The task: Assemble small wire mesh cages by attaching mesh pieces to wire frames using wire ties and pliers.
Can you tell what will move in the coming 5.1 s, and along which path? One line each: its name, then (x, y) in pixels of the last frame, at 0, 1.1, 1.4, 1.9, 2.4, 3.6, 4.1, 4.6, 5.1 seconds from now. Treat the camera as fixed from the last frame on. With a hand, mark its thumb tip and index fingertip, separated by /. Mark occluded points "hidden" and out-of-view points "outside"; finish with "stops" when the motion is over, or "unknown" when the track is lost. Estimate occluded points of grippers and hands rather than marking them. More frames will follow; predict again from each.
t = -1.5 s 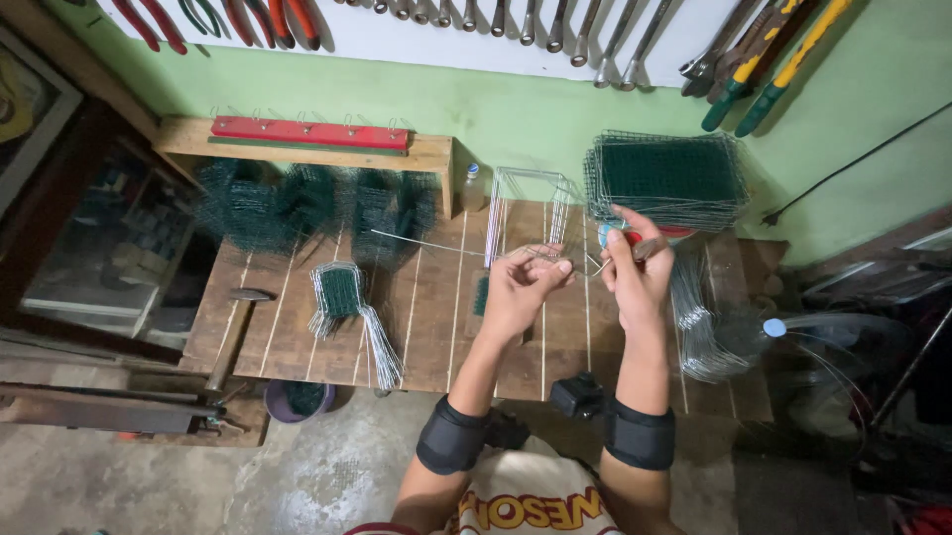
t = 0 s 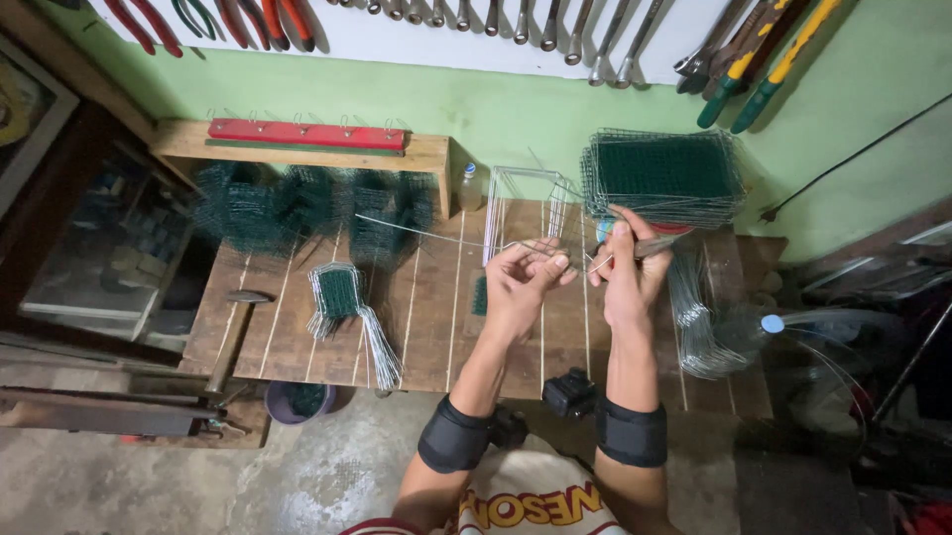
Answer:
bent wire frame with mesh piece: (547, 238) (552, 239) (554, 240) (554, 237) (553, 230) (532, 209) (529, 207) (529, 206) (543, 209)
red-handled pliers: (643, 250) (648, 244) (650, 238) (656, 240) (649, 242) (596, 263) (575, 259) (575, 263) (612, 226)
left hand: (560, 259)/(557, 256) (563, 255)/(557, 237) (562, 254)/(549, 242) (565, 257)/(555, 249) (557, 254)/(545, 247) (528, 242)/(514, 236) (521, 240)/(507, 232) (519, 237)/(505, 231) (525, 240)/(513, 231)
right hand: (620, 227)/(612, 209) (623, 225)/(631, 208) (619, 225)/(636, 211) (618, 224)/(634, 205) (608, 230)/(626, 203) (555, 257)/(565, 234) (551, 247)/(553, 233) (549, 243)/(562, 222) (595, 223)/(592, 203)

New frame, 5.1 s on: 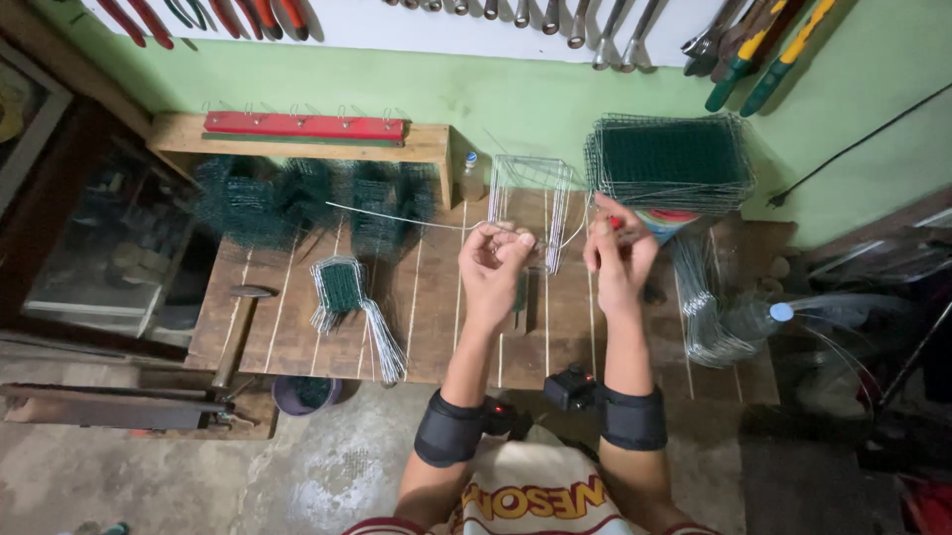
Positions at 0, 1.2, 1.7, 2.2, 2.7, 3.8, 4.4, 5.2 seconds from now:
bent wire frame with mesh piece: (544, 208) (533, 204) (533, 204) (532, 204) (529, 201) (519, 219) (520, 209) (515, 208)
red-handled pliers: (616, 226) (585, 264) (597, 266) (587, 268) (577, 266) (559, 256) hidden hidden
left hand: (526, 240)/(513, 231) (528, 242)/(516, 215) (535, 242)/(531, 225) (538, 246)/(528, 226) (530, 243)/(510, 213) stops
right hand: (598, 223)/(595, 201) (565, 255)/(556, 239) (567, 251)/(576, 238) (568, 251)/(567, 242) (551, 252)/(557, 237) (543, 254)/(544, 248) (540, 253)/(521, 254) (536, 251)/(516, 249)

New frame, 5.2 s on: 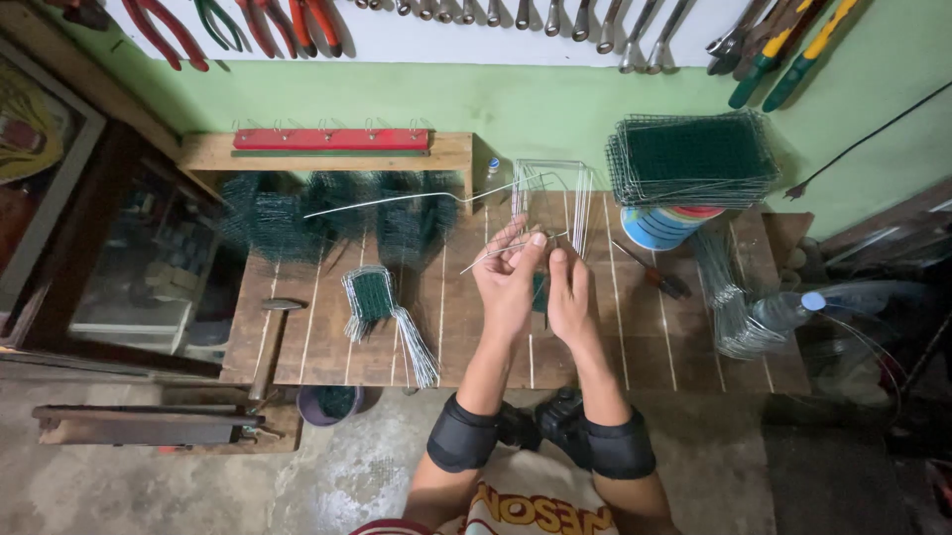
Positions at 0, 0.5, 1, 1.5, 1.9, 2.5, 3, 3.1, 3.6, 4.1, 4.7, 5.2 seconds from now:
bent wire frame with mesh piece: (535, 208) (538, 203) (536, 217) (548, 202) (549, 202) (547, 210) (543, 224) (543, 222) (544, 217) (560, 237) (569, 228) (563, 212)
red-handled pliers: hidden hidden (566, 253) (587, 245) (606, 228) (585, 249) (580, 258) (578, 257) (596, 267) (647, 221) (618, 255) (629, 262)
left hand: (537, 242)/(525, 218) (539, 239)/(531, 222) (546, 239)/(539, 223) (548, 244)/(531, 209) (557, 245)/(551, 219) (551, 246)/(540, 224) (554, 249)/(548, 233) (551, 247)/(543, 231) (537, 239)/(524, 213) (552, 254)/(529, 218) (546, 248)/(525, 203) (546, 254)/(539, 213)
right hand: (557, 250)/(536, 248) (561, 248)/(550, 236) (563, 241)/(540, 251) (567, 245)/(587, 235) (567, 251)/(597, 224) (564, 243)/(582, 241) (570, 253)/(566, 254) (569, 255)/(563, 256) (572, 256)/(583, 263) (627, 211)/(615, 199) (610, 228)/(598, 225) (636, 233)/(614, 238)

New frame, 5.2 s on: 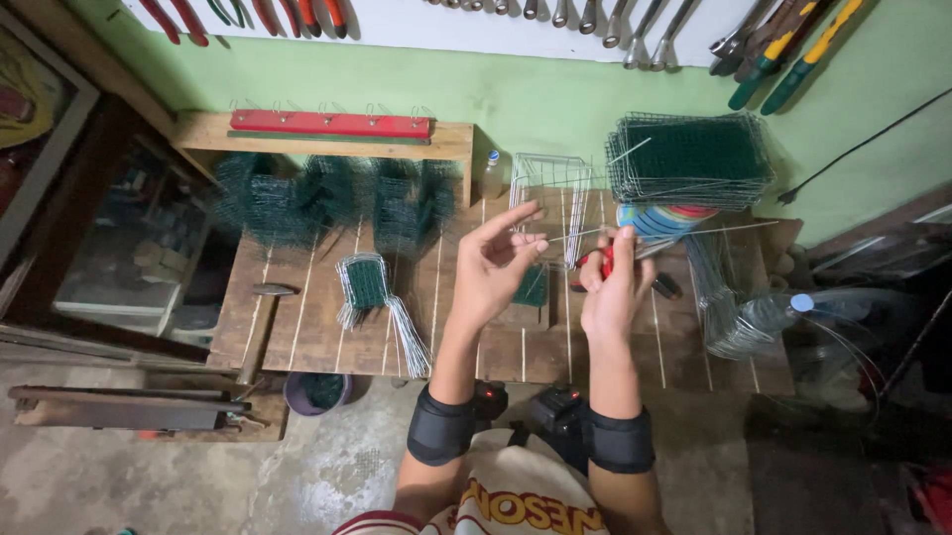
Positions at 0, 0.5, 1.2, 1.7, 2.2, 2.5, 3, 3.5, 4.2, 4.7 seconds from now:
bent wire frame with mesh piece: (559, 205) (561, 200) (541, 198) (541, 198) (543, 198) (540, 200) (541, 202) (543, 204) (559, 218) (544, 209)
red-handled pliers: (622, 257) (623, 259) (603, 261) (600, 259) (601, 262) (601, 262) (608, 266) (610, 265) (624, 269) (592, 259)
left hand: (541, 246)/(536, 205) (585, 254)/(581, 220) (552, 238)/(543, 211) (554, 239)/(539, 200) (559, 238)/(536, 193) (558, 240)/(533, 193) (564, 243)/(538, 197) (567, 245)/(540, 199) (579, 250)/(556, 208) (551, 235)/(536, 202)
right hand: (630, 229)/(608, 233) (625, 234)/(615, 231) (583, 241)/(585, 255) (574, 248)/(572, 236) (574, 250)/(577, 234) (573, 250)/(577, 232) (582, 249)/(583, 238) (581, 248)/(584, 238) (602, 247)/(604, 245) (573, 248)/(573, 261)

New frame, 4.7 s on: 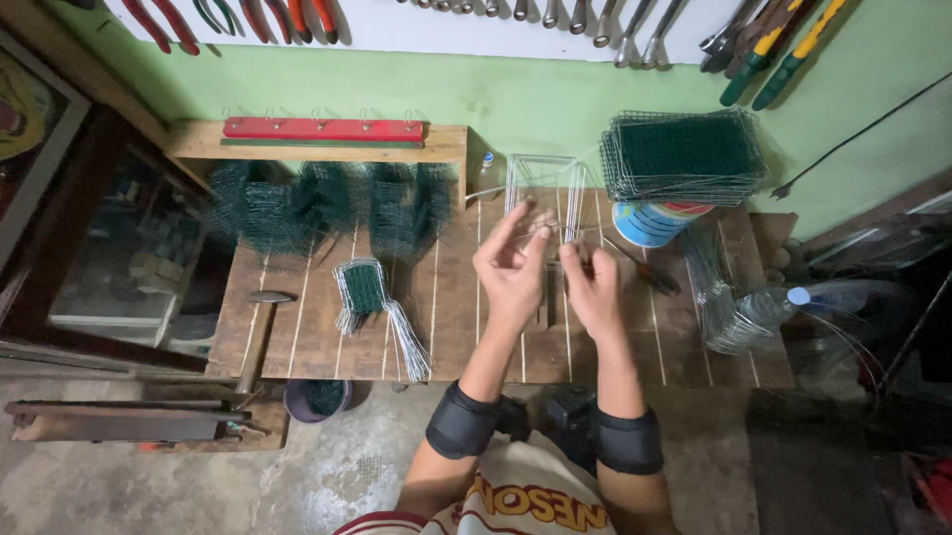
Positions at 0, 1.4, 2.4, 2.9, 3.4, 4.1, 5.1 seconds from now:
red-handled pliers: (585, 257) hidden (590, 224) (573, 254) (589, 242) (598, 236) (617, 257)
left hand: (543, 234)/(527, 202) (539, 243)/(540, 222) (547, 244)/(521, 197) (542, 248)/(520, 215) (551, 240)/(521, 190) (559, 245)/(526, 193) (567, 250)/(553, 208)
right hand: (566, 247)/(566, 259) (566, 242)/(548, 269) (558, 239)/(585, 211) (564, 248)/(555, 247) (567, 245)/(591, 231) (569, 250)/(598, 235) (626, 232)/(620, 233)

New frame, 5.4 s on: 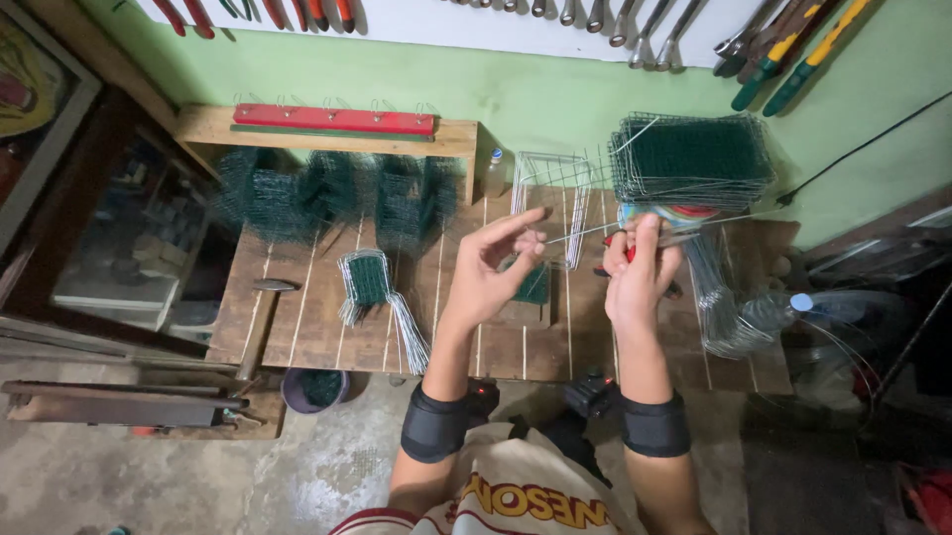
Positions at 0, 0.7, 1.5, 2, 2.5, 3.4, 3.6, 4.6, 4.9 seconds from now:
bent wire frame with mesh piece: (565, 196) (560, 196) (557, 178) (555, 181) (556, 183) (571, 205) (571, 216) (574, 214) (572, 207)
red-handled pliers: (643, 248) (640, 246) hidden hidden hidden hidden hidden (598, 243) (595, 242)
left hand: (536, 250)/(540, 212) (536, 244)/(531, 213) (538, 237)/(526, 203) (538, 237)/(526, 207) (539, 238)/(527, 207) (545, 244)/(542, 218) (544, 243)/(551, 222) (561, 261)/(558, 219) (561, 254)/(554, 214)
right hand: (652, 218)/(637, 233) (639, 218)/(625, 235) (554, 245)/(535, 235) (553, 244)/(540, 236) (554, 247)/(540, 273) (557, 253)/(545, 256) (559, 250)/(548, 267) (568, 255)/(589, 232) (571, 248)/(586, 237)

